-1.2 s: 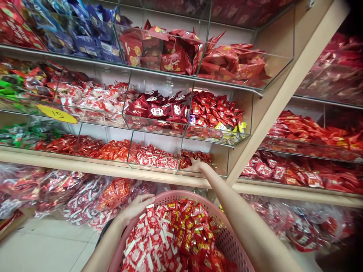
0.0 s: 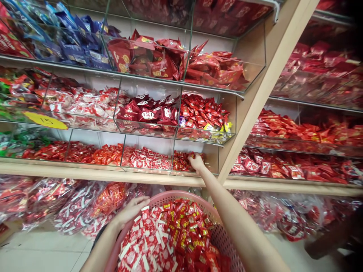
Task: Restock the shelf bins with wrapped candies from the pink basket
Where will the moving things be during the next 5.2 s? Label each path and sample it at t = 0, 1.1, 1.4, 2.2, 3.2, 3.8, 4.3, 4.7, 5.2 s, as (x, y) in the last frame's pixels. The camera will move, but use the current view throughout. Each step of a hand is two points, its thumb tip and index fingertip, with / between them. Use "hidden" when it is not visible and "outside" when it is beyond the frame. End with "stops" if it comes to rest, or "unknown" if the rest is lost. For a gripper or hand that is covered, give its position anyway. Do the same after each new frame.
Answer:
pink plastic basket of candies: (173, 238) (176, 251) (176, 250) (178, 250) (176, 253) (178, 253) stops
red and gold wrapped candy: (192, 156) (189, 198) (181, 198) hidden hidden hidden hidden hidden hidden
right hand: (189, 157)/(190, 154) (187, 202)/(184, 200) (180, 203)/(176, 201) (192, 201)/(191, 197) (189, 201)/(193, 200) (189, 203)/(190, 201) (206, 208)/(205, 208) (209, 223)/(204, 217) (208, 217)/(205, 217)

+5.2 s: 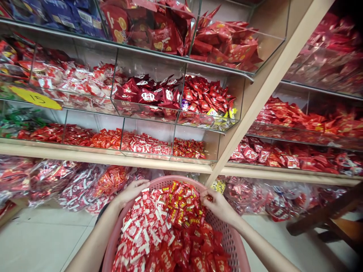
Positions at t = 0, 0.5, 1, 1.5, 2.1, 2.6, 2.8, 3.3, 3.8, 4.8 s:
pink plastic basket of candies: (176, 230) (175, 230) (175, 227) (172, 215) (177, 225) (175, 220) (177, 219) (176, 224) stops
small red wrapped candy: hidden hidden hidden hidden hidden hidden (196, 146) (198, 179) hidden hidden
right hand: (204, 199)/(202, 199) (207, 197)/(199, 194) (201, 186)/(192, 176) (176, 142)/(175, 139) (175, 154)/(178, 148) (185, 140)/(187, 141) (194, 136)/(196, 140) (197, 184)/(202, 187) (201, 193)/(204, 191) (198, 192)/(195, 183)

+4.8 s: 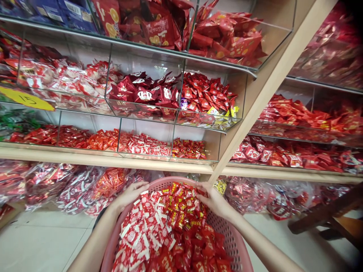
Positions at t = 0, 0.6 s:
right hand: (199, 194)/(195, 185) (186, 184)/(186, 177)

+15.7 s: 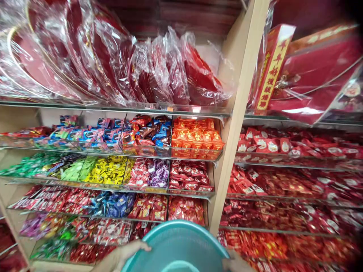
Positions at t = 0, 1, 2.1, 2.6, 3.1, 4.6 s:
teal plastic basket: (179, 253) outside outside outside outside outside
left hand: (151, 248)/(152, 256) (142, 250)/(143, 251) (142, 241)/(148, 250) unknown
right hand: (225, 265)/(220, 263) (211, 263)/(209, 263) (212, 250)/(210, 250) (207, 259)/(206, 262) (212, 267)/(204, 253) (188, 213)/(194, 209)

